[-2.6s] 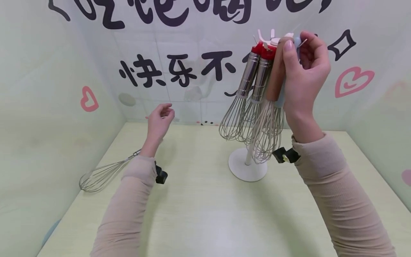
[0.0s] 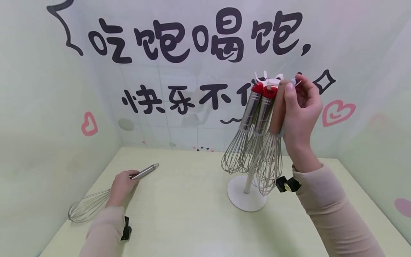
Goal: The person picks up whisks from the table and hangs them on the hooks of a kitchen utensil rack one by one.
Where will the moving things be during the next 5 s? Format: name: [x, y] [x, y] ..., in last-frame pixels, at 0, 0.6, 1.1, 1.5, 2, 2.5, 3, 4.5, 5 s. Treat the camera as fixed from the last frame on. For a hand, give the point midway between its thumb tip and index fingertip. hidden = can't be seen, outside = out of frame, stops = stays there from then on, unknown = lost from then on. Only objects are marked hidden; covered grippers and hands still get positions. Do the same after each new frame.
all-steel balloon whisk: [117, 188] [120, 181] [131, 173] [141, 161] [156, 146] [167, 139] [171, 136] [205, 118] [211, 115]
left hand: [133, 176] [136, 170] [144, 158] [152, 147] [163, 134] [171, 127] [175, 124] [207, 107] [215, 105]

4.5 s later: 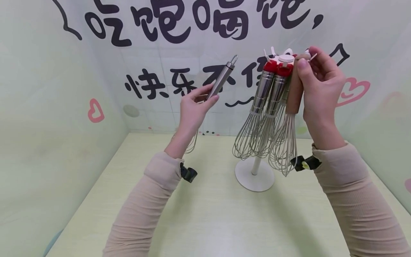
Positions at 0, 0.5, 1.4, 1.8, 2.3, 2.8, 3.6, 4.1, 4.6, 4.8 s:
all-steel balloon whisk: [207, 101] [213, 98] [223, 95] [226, 94] [230, 95] [232, 98] [241, 103] [245, 105] stops
left hand: [210, 91] [218, 88] [228, 84] [231, 84] [234, 86] [236, 90] [241, 95] [244, 98] stops

